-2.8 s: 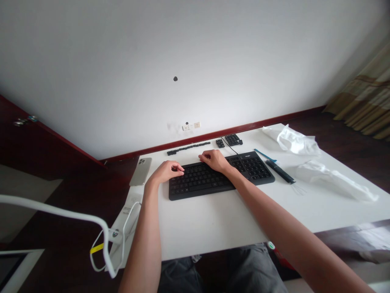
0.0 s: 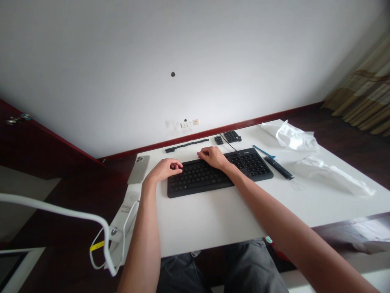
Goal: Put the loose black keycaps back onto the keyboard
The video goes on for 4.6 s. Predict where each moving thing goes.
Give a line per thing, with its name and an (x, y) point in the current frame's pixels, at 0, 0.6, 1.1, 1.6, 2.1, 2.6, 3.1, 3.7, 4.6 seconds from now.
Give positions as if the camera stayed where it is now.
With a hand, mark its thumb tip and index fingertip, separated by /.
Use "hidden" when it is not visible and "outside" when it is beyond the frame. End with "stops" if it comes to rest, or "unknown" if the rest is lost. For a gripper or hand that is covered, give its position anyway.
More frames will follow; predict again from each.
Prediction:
left hand: (182, 171)/(183, 170) (165, 136)/(170, 128) (158, 138)/(167, 128) (178, 138)/(186, 135) (181, 158)/(182, 160) (166, 153)/(170, 150) (172, 152)/(176, 149) (173, 153)/(176, 151) (171, 154)/(173, 149)

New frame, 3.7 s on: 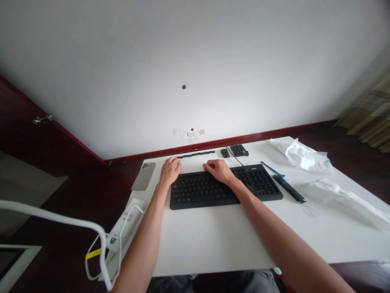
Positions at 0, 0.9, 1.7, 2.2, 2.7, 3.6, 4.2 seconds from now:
left hand: (179, 163)/(182, 160) (177, 163)/(179, 158) (170, 166)/(172, 160) (170, 165)/(173, 162) (172, 165)/(171, 165) (176, 166)/(176, 165) (176, 167)/(178, 163)

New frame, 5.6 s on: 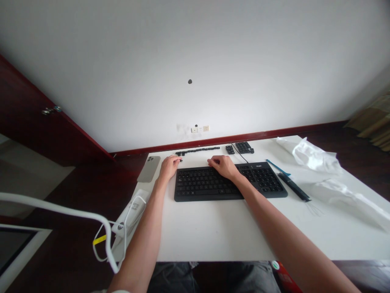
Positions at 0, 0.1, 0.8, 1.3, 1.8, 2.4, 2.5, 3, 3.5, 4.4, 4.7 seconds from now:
black keycap: (181, 160) (181, 160) (178, 161) (177, 172) (178, 175) (178, 175) (178, 175) (178, 176) hidden hidden hidden
left hand: (178, 160)/(183, 159) (177, 159)/(183, 158) (178, 163)/(179, 161) (176, 174)/(180, 168) (178, 177)/(179, 176) (176, 177)/(179, 176) (176, 177)/(179, 177) (178, 178)/(180, 178) (170, 162)/(171, 167) (173, 153)/(167, 166) (178, 154)/(170, 166)

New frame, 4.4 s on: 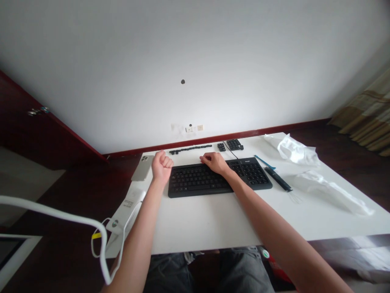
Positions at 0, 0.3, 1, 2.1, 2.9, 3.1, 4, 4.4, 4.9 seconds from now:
black keycap: (172, 153) (172, 153) (172, 153) (171, 154) (170, 156) (167, 154) (174, 169) (173, 168) (175, 171)
left hand: (166, 151)/(160, 164) (170, 152)/(163, 163) (164, 149)/(162, 159) (170, 158)/(173, 154) (170, 157)/(173, 156) (168, 155)/(169, 153) (175, 170)/(176, 170) (173, 169)/(176, 168) (175, 172)/(177, 171)

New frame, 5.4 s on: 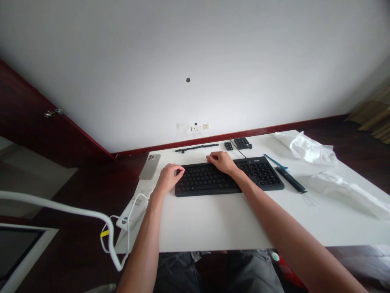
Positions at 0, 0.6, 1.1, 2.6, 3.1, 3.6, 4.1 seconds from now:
left hand: (182, 171)/(185, 172) (182, 172)/(185, 173) (182, 172)/(184, 173) (173, 151)/(171, 163) (183, 155)/(178, 165) (183, 157)/(185, 158) (184, 158)/(183, 151)

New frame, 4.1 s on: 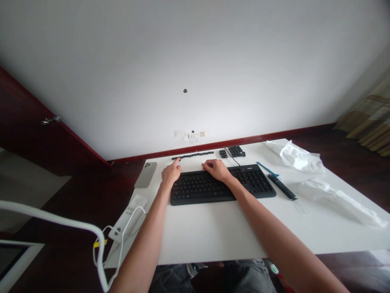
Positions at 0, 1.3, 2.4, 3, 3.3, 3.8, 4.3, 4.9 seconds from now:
black keycap: (179, 160) (175, 167) (180, 174) (177, 176) (177, 177) (176, 176) hidden hidden
left hand: (180, 166)/(179, 159) (176, 168)/(177, 164) (182, 178)/(185, 175) (183, 180)/(184, 179) (183, 180)/(185, 180) (183, 178)/(185, 180) (183, 171)/(182, 173) (183, 163)/(176, 172)

